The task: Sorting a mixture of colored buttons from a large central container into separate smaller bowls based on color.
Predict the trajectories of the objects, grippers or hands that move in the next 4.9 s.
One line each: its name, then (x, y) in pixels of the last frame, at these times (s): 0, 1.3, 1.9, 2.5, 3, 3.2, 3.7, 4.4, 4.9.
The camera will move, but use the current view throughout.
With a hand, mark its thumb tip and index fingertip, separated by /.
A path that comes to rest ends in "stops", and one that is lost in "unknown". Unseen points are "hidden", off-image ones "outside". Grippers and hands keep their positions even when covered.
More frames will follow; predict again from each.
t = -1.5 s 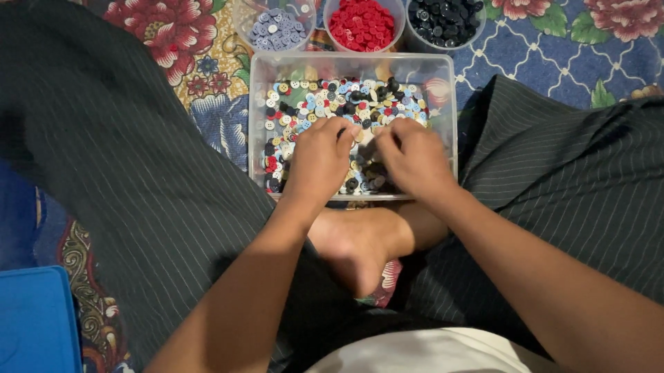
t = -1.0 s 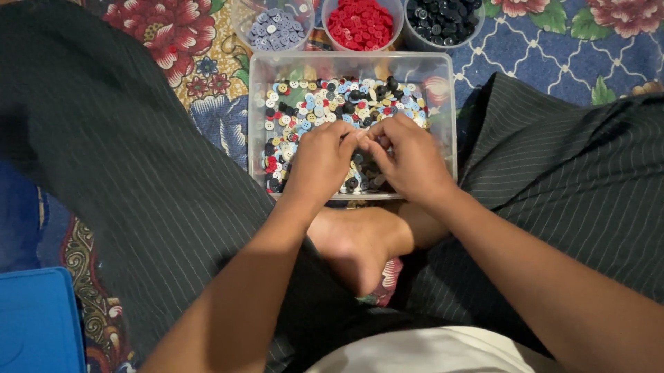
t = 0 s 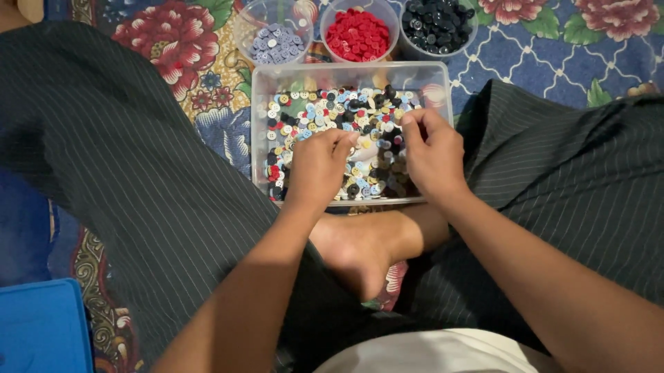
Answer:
bunch of red buttons: hidden (384, 133) (387, 138) (383, 110) (382, 115) (382, 114) (369, 122) (367, 129) (358, 109)
left hand: (354, 134)/(354, 143) (328, 141)/(333, 126) (339, 143)/(339, 133) (316, 125)/(327, 113) (332, 134)/(331, 130) (333, 141)/(332, 137) (327, 140)/(323, 135) (335, 131)/(322, 131) (321, 120)/(319, 129)
right hand: (407, 121)/(399, 126) (387, 139)/(387, 113) (381, 144)/(383, 116) (364, 115)/(372, 108) (370, 120)/(382, 123) (370, 128)/(379, 127) (349, 133)/(361, 131) (353, 141)/(362, 139) (354, 129)/(359, 125)

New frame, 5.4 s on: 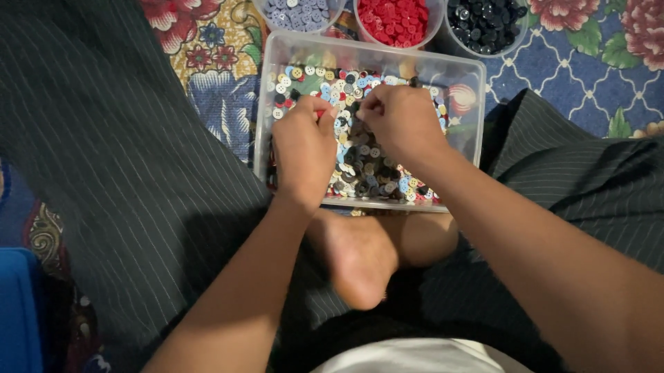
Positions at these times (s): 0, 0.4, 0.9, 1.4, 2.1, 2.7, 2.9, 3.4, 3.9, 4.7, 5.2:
bunch of red buttons: (377, 108) (362, 118) (360, 109) (357, 99) (356, 103) (365, 105) hidden hidden hidden hidden hidden
bunch of red buttons: (320, 114) (300, 112) hidden hidden hidden hidden hidden hidden hidden hidden hidden
left hand: (329, 109)/(330, 116) (307, 109)/(310, 112) (310, 85)/(316, 88) (330, 134)/(326, 131) (316, 113)/(307, 116) (320, 111)/(319, 120) (336, 120)/(337, 125) (342, 135)/(339, 138) (331, 107)/(325, 103) (375, 151)/(371, 132) (368, 137)/(363, 131)
right hand: (368, 116)/(366, 112) (362, 128)/(359, 130) (370, 120)/(368, 114) (346, 112)/(343, 102) (342, 114)/(346, 111) (346, 119)/(352, 119) (363, 116)/(368, 118) (383, 135)/(373, 137) (383, 134)/(374, 132) (408, 130)/(410, 129) (412, 121)/(414, 111)

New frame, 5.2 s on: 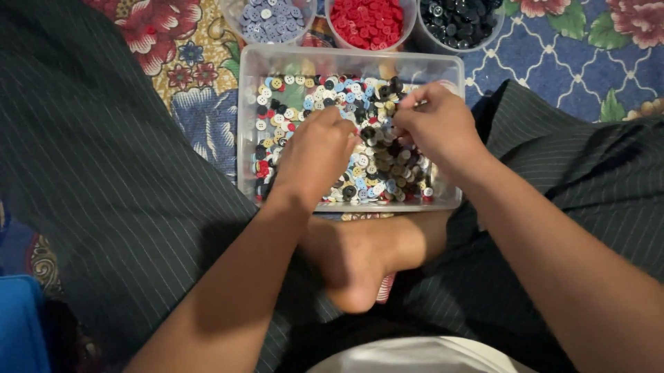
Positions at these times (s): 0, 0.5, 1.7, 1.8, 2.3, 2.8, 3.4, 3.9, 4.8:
bunch of red buttons: hidden hidden hidden hidden (385, 95) (402, 113) hidden hidden hidden
bunch of red buttons: hidden hidden (322, 119) (318, 120) (323, 122) (331, 116) hidden hidden (363, 116)
left hand: (353, 140)/(349, 135) (328, 111)/(329, 108) (334, 120)/(328, 123) (333, 119)/(323, 121) (330, 120)/(334, 118) (346, 113)/(341, 118) (374, 103)/(366, 103) (371, 105)/(362, 104) (368, 119)/(378, 118)
right hand: (396, 122)/(398, 111) (388, 117)/(387, 119) (384, 121)/(372, 110) (380, 120)/(369, 111) (370, 104)/(370, 97) (385, 123)/(387, 116) (381, 120)/(385, 113) (402, 103)/(403, 93) (390, 109)/(385, 104)

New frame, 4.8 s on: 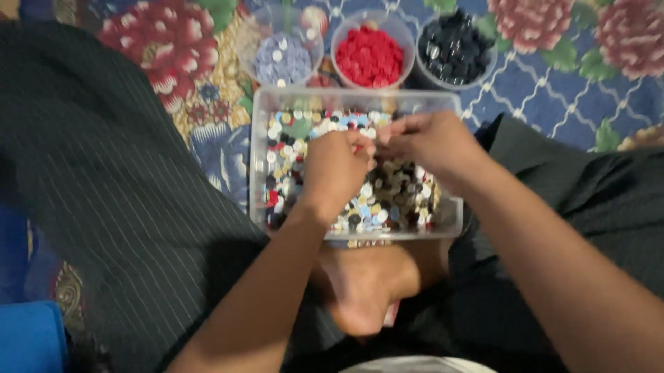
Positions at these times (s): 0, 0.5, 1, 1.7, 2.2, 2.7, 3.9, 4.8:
left hand: (364, 152)/(373, 150) (359, 71)/(371, 70) (344, 127)/(350, 89) (360, 191)/(365, 180) (369, 199)/(369, 190) (367, 149)/(361, 140) (345, 150)/(352, 153) (346, 143)/(340, 131)
right hand: (384, 143)/(379, 138) (379, 53)/(373, 52) (424, 140)/(413, 127) (395, 155)/(397, 133) (399, 160)/(394, 150) (378, 156)/(386, 149) (390, 150)/(393, 147) (383, 148)/(391, 146)

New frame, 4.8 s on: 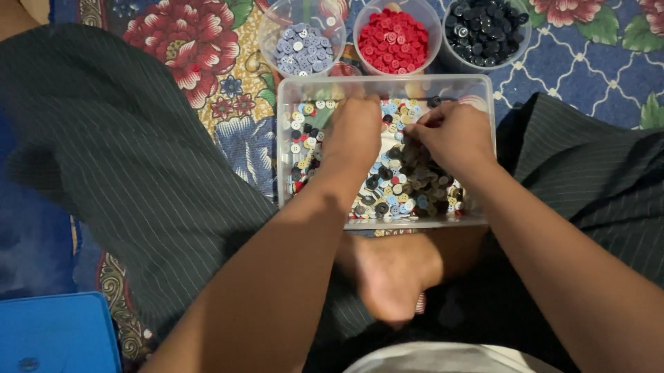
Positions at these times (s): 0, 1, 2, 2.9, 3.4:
left hand: (375, 126)/(369, 115) (370, 128)/(365, 131) (372, 121)/(368, 125) (371, 126)/(367, 128) (341, 134)/(345, 130)
right hand: (413, 131)/(421, 129) (406, 134)/(418, 135) (389, 127)/(398, 123) (394, 119)/(390, 104) (380, 125)/(379, 115)

